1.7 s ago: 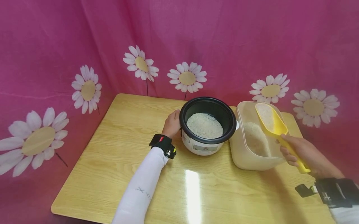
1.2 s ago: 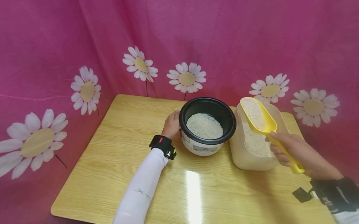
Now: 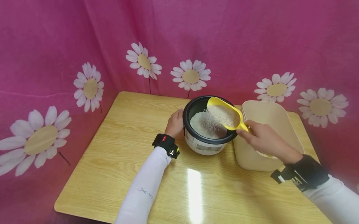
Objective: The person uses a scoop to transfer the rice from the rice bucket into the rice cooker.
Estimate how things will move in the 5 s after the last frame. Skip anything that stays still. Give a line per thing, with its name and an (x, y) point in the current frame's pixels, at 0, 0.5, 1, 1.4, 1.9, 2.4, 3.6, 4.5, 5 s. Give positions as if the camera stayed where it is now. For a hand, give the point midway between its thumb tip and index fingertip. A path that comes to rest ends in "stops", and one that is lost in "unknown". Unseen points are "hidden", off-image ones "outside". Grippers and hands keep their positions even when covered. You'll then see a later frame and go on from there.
yellow plastic scoop: (232, 119) (232, 112) (233, 106) (244, 105) (274, 111) (283, 122) (275, 132) (270, 140) (271, 144)
right hand: (239, 132) (241, 125) (244, 121) (253, 122) (279, 123) (291, 134) (286, 146) (277, 150) (279, 151)

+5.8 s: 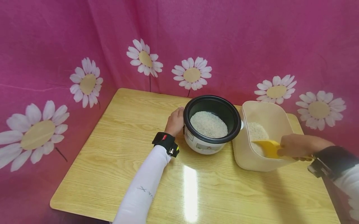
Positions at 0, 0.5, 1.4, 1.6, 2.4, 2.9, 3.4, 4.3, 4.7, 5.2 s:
yellow plastic scoop: (271, 149) (270, 149) (265, 148) (264, 148) (260, 144) (259, 141) (260, 132) (268, 125) (273, 125) (278, 125)
right hand: (277, 153) (278, 156) (271, 153) (270, 153) (265, 151) (264, 148) (264, 142) (270, 136) (276, 137) (280, 139)

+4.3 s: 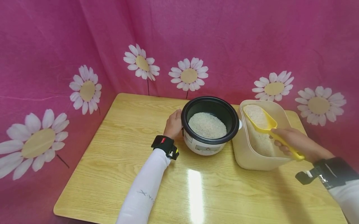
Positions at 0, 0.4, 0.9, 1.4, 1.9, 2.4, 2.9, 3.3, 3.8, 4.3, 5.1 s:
yellow plastic scoop: (266, 123) (271, 122) (276, 123) (266, 121) (246, 118) (234, 118) (232, 117) (233, 115) (229, 116) (226, 117) (228, 110)
right hand: (269, 134) (274, 135) (278, 136) (269, 135) (252, 132) (243, 133) (240, 130) (241, 128) (238, 129) (234, 129) (238, 122)

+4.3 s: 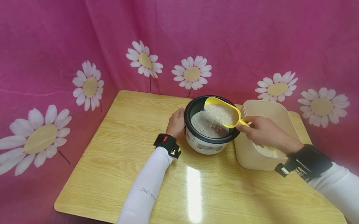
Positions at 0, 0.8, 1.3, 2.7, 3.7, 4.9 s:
yellow plastic scoop: (230, 116) (232, 110) (236, 104) (277, 120) (275, 137) (275, 148)
right hand: (237, 128) (241, 122) (246, 118) (284, 133) (287, 147) (282, 153)

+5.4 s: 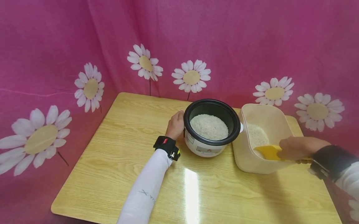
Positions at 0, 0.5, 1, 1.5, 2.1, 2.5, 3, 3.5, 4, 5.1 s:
yellow plastic scoop: (270, 151) (268, 152) (263, 150) (260, 147) (259, 145) (259, 143) (258, 142) (257, 142) (256, 139) (257, 137)

